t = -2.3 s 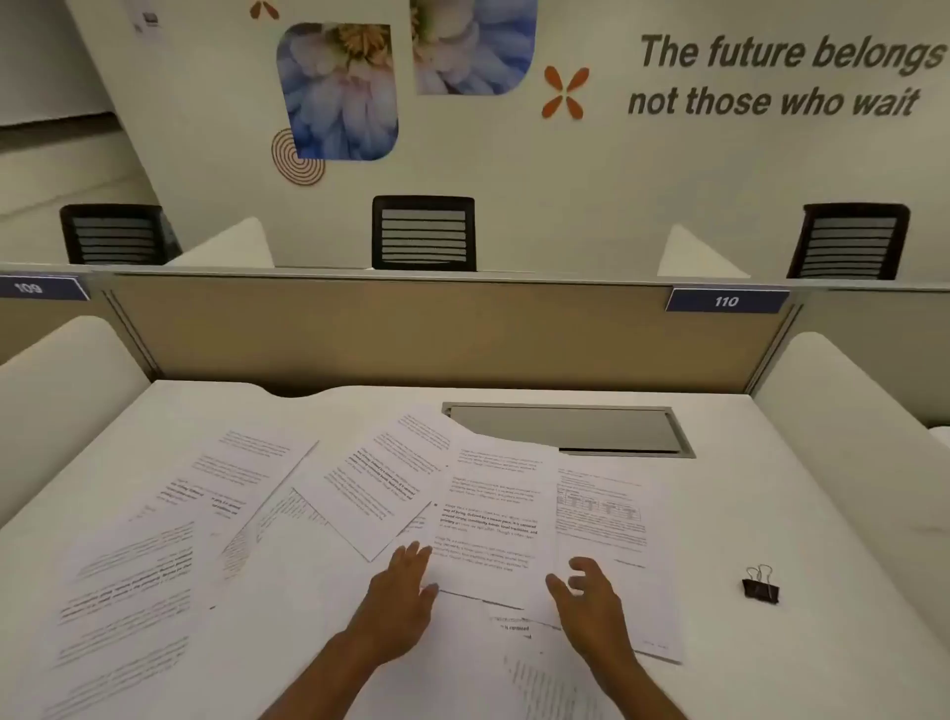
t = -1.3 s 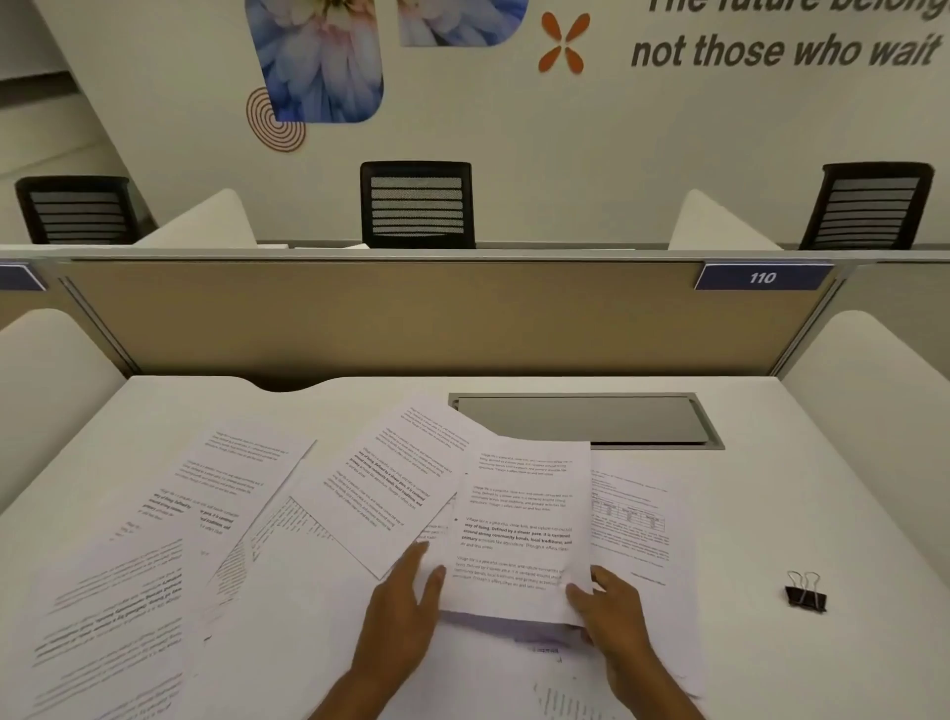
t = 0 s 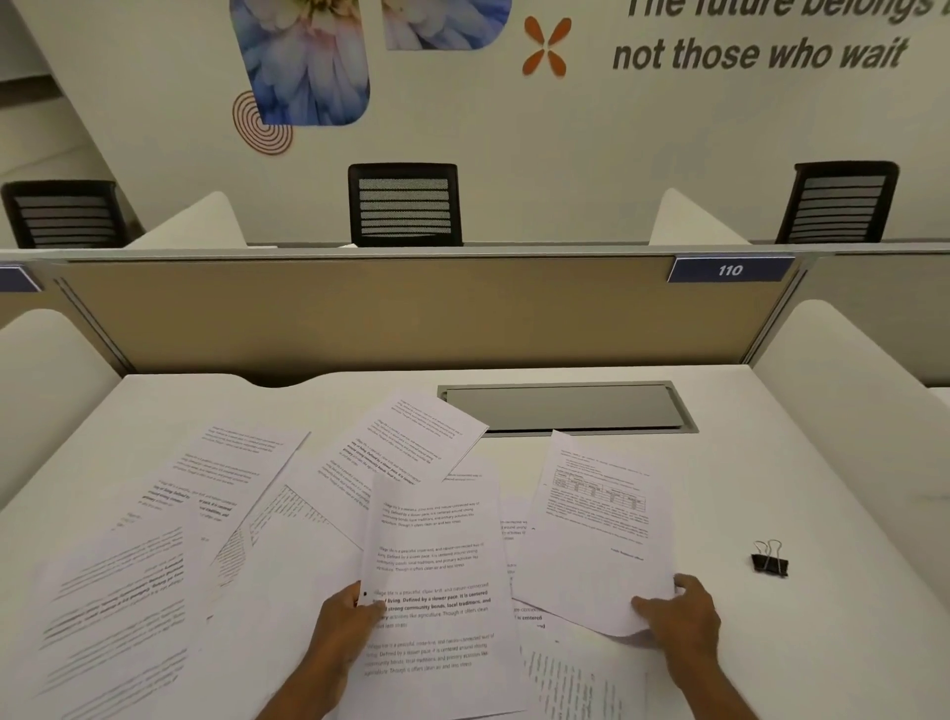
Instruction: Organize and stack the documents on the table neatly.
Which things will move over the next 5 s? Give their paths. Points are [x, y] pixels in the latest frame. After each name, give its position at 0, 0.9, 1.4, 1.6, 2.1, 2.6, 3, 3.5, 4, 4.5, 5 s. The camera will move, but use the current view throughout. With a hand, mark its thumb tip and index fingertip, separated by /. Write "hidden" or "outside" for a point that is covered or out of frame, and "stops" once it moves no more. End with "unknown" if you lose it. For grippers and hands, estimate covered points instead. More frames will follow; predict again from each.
paper stack with table-printed top sheet: [597, 531] [449, 596] [347, 545] [315, 506] [354, 483] [362, 489] [362, 486] [309, 480] [335, 528] [298, 557] [314, 543]
printed sheet with bold paragraph: [389, 453] [389, 453] [389, 453] [389, 453] [394, 401] [399, 399] [396, 393] [400, 431] [405, 480] hidden hidden
left hand: [379, 609]/[386, 595] [379, 583]/[394, 589] [297, 564]/[279, 537] [273, 527]/[263, 506] [314, 494]/[312, 476] [314, 498]/[306, 485] [314, 494]/[306, 481] [266, 505]/[271, 485] [281, 551]/[260, 516] [255, 573]/[245, 537] [275, 569]/[267, 543]
right hand: [638, 607]/[673, 587] [531, 653]/[528, 633] [483, 557]/[492, 547] [455, 498]/[471, 489] [457, 432]/[483, 423] [449, 425]/[476, 427] [431, 454]/[436, 451] [477, 473]/[469, 460] [453, 532]/[441, 521] [457, 533]/[461, 529] [424, 484]/[445, 485]

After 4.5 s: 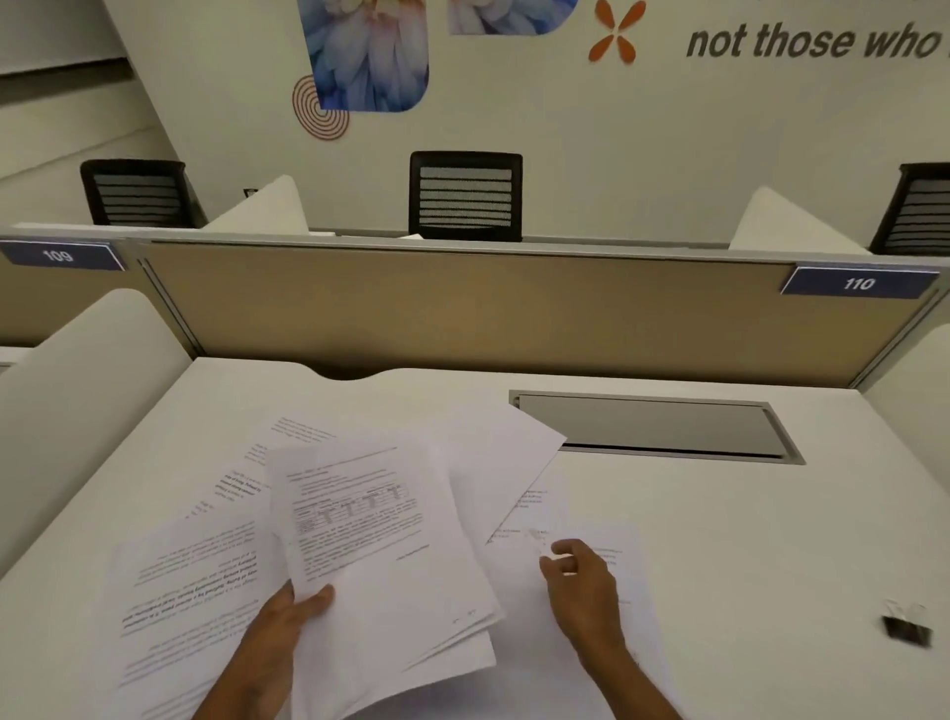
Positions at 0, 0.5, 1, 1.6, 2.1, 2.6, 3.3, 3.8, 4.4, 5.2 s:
paper stack with table-printed top sheet: [380, 572] [391, 554] [427, 542] [350, 525] [437, 636] [455, 679] [390, 691] [410, 708] [484, 715] [359, 696]
blank white sheet: [497, 460] [497, 460] [496, 440] [517, 489] [525, 583] hidden hidden hidden hidden hidden
face-down white sheet: [522, 661] [522, 661] hidden hidden hidden hidden [525, 671] [572, 686] hidden hidden
left hand: [337, 584]/[324, 543] [351, 578]/[340, 547] [379, 557]/[373, 531] [325, 558]/[323, 528] [407, 684]/[366, 601] outside/[415, 658] [338, 712]/[331, 668] outside/[365, 701] outside/[426, 677] outside/[321, 689]
right hand: [548, 560]/[550, 555] [507, 501]/[526, 502] [489, 497]/[495, 505] [560, 524]/[546, 518] [527, 646]/[517, 652] [510, 683]/[498, 658] [549, 710]/[598, 628] [597, 710]/[586, 684] [570, 663]/[552, 651] outside/[665, 701]

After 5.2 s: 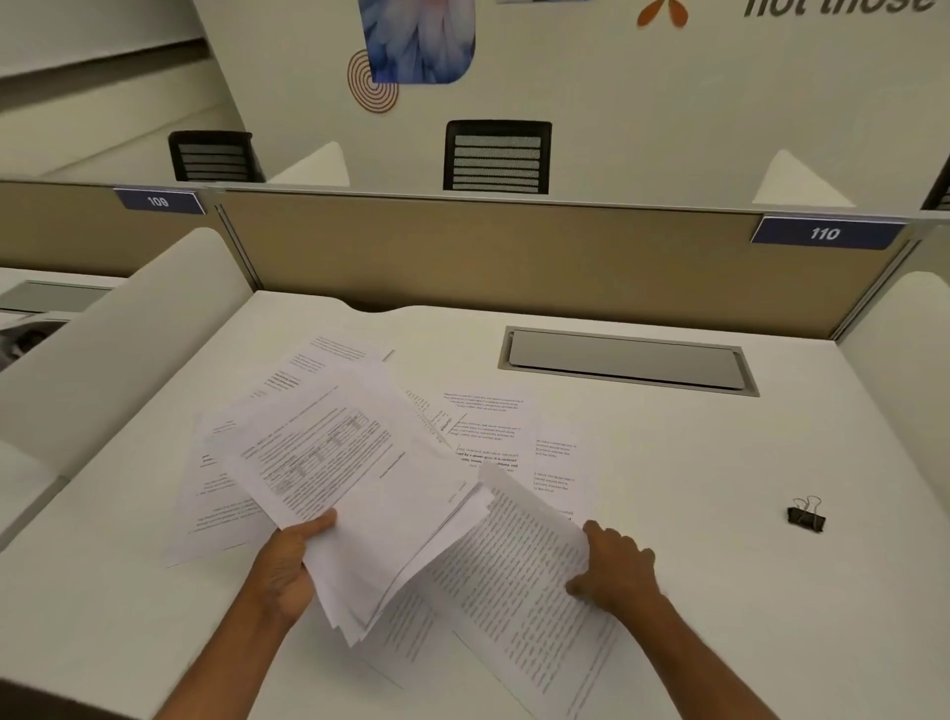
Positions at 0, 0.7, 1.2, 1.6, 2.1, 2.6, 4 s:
paper stack with table-printed top sheet: [353, 493] [391, 558] [398, 554] [401, 534] [310, 490] [313, 500] [178, 463]
densely printed sheet: [520, 586] [449, 488] hidden hidden hidden hidden hidden
face-down white sheet: [278, 529] [278, 529] [278, 529] [278, 529] [326, 494] [371, 460] hidden
printed sheet with bold paragraph: [215, 497] [215, 497] [215, 497] [215, 497] [215, 497] [215, 497] [303, 441]
left hand: [336, 517]/[329, 487] [348, 576]/[350, 540] [362, 563]/[375, 531] [355, 523]/[355, 495] [269, 492]/[269, 468] [273, 497]/[285, 478] [153, 482]/[164, 465]
right hand: [566, 581]/[583, 541] [484, 563]/[480, 551] [470, 538]/[479, 531] [461, 549]/[459, 526] [425, 505]/[440, 502] [386, 500]/[388, 490] [269, 478]/[319, 454]

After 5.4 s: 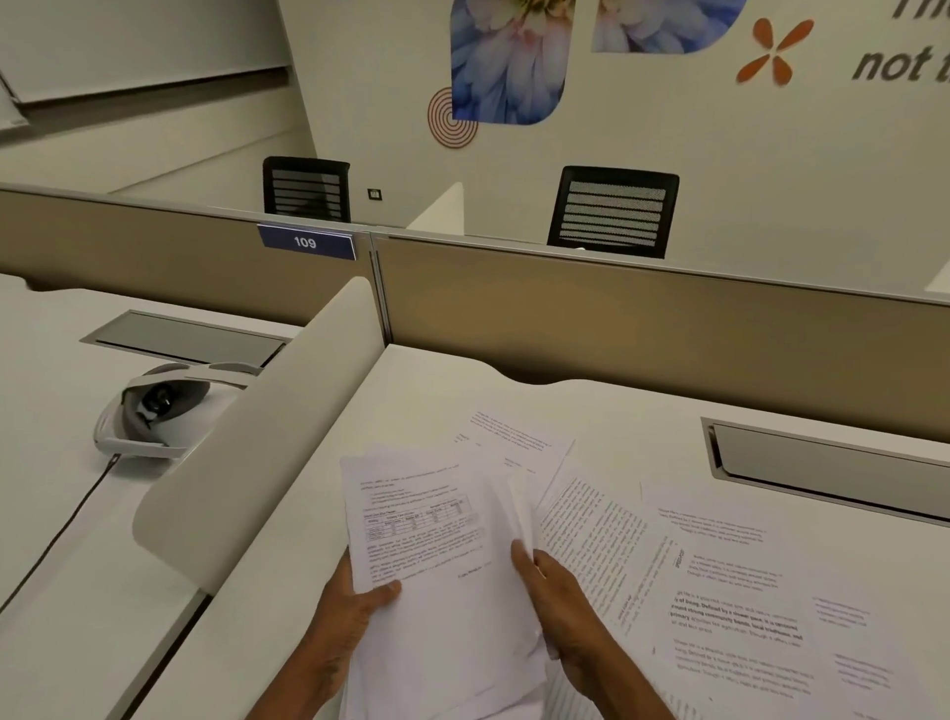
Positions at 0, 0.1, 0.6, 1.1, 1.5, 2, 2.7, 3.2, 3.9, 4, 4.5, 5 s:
paper stack with table-printed top sheet: [442, 586] [440, 579] [413, 559] [417, 561] [418, 564] [444, 588] [412, 576] [430, 565] [482, 581] [481, 581] [456, 551] [448, 560]
printed sheet with bold paragraph: [512, 445] [512, 445] [512, 445] [495, 456] [521, 515] hidden hidden hidden hidden hidden hidden hidden
faintly printed white sheet: hidden hidden hidden hidden hidden [465, 453] [482, 486] [534, 508] hidden hidden hidden hidden
densely printed sheet: [594, 542] [594, 542] [594, 542] [594, 542] [594, 542] [594, 542] [594, 542] [594, 542] [590, 520] [587, 520] [589, 514] [617, 526]
left hand: [406, 585]/[385, 531] [398, 576]/[370, 511] [368, 587]/[364, 558] [369, 585]/[365, 561] [376, 592]/[371, 567] [407, 611]/[404, 575] [371, 614]/[362, 586] [403, 595]/[390, 561] [450, 596]/[424, 560] [448, 598]/[426, 570] [432, 581]/[416, 552] [423, 594]/[418, 563]
right hand: [514, 541]/[512, 548] [496, 561]/[504, 549] [534, 505]/[554, 500] [527, 489]/[527, 496] [541, 522]/[529, 515] [502, 580]/[488, 570] [510, 550]/[517, 547] [574, 587]/[560, 575] [624, 527]/[650, 484] [617, 527]/[644, 480] [618, 536]/[637, 501] [684, 507]/[677, 499]

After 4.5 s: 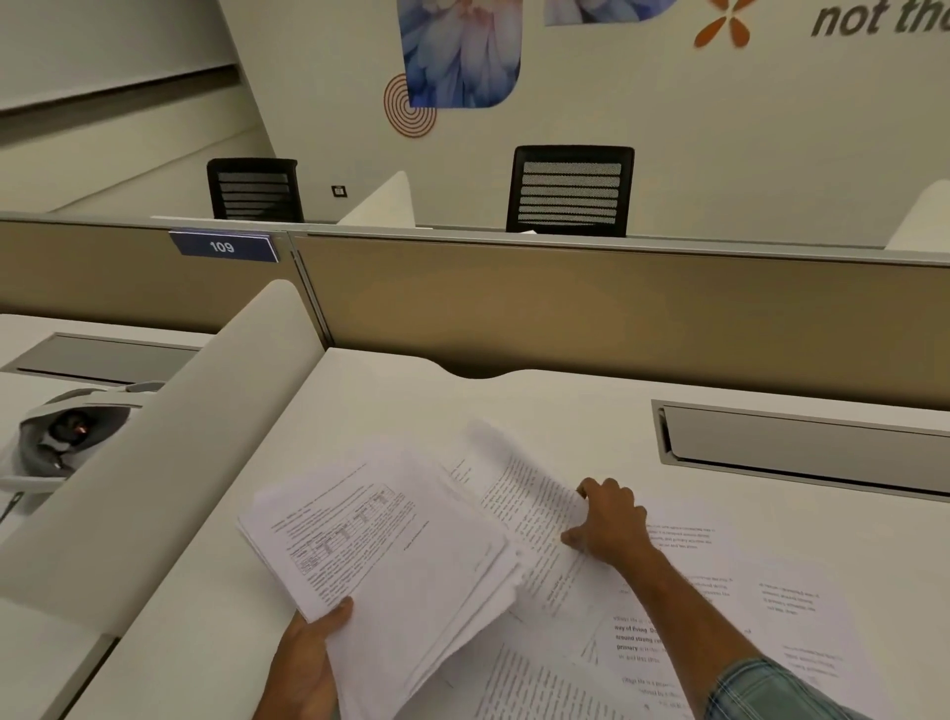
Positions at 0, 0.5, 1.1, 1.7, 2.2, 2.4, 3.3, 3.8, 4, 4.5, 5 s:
paper stack with table-printed top sheet: [383, 567] [364, 580] [512, 665] outside outside [515, 642] [408, 678] outside outside outside [439, 635]
densely printed sheet: [531, 512] [553, 529] [638, 569] hidden hidden hidden hidden hidden hidden hidden hidden
densely printed sheet: [534, 687] [534, 687] [534, 687] [534, 687] [534, 687] [534, 687] outside [631, 585] [622, 579] hidden hidden
left hand: [354, 603]/[341, 571] [334, 620]/[330, 587] [461, 700]/[458, 653] outside/[501, 690] outside/[530, 668] [472, 688]/[458, 625] outside/[377, 674] outside/[491, 709] outside/[492, 699] outside/[519, 702] [391, 646]/[380, 594]
right hand: [558, 535]/[579, 496] [617, 501]/[611, 493] [687, 684]/[686, 660] outside outside/[639, 681] [688, 712]/[693, 699] outside outside outside outside/[610, 684] [625, 597]/[654, 569]

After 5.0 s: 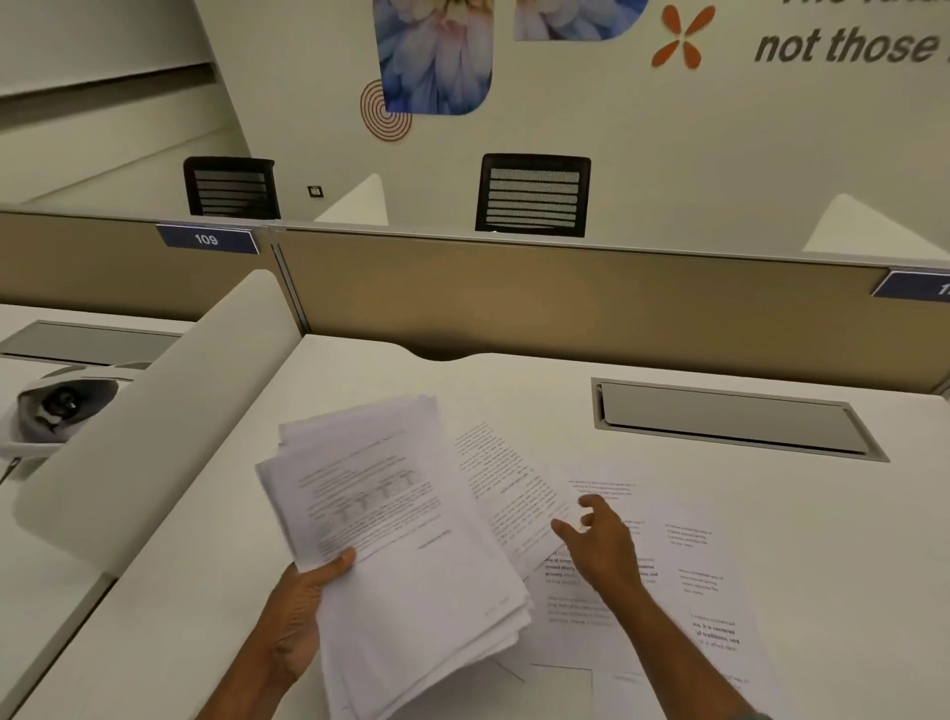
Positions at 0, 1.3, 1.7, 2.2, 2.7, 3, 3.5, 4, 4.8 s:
paper stack with table-printed top sheet: [398, 552] [412, 558] [437, 554] [466, 547] [498, 576] [508, 576] [519, 581] [508, 619] [537, 600]
densely printed sheet: [505, 490] [506, 474] [547, 458] hidden hidden hidden hidden hidden hidden
printed sheet with bold paragraph: [586, 579] [586, 579] [586, 579] [633, 570] [642, 554] [674, 560] [691, 590] [681, 616] [712, 609]
left hand: [358, 557]/[350, 524] [372, 566]/[366, 536] [412, 584]/[405, 542] [440, 574]/[427, 530] [457, 594]/[453, 554] [468, 584]/[464, 550] [465, 594]/[478, 565] [461, 622]/[450, 587] [479, 605]/[483, 576]
right hand: [550, 522]/[577, 503] [542, 592]/[533, 572] [552, 599]/[538, 587] [641, 613]/[698, 588] [668, 601]/[652, 583] [683, 606]/[671, 585] [717, 642]/[698, 618] [688, 638]/[677, 619] [671, 666]/[656, 634]

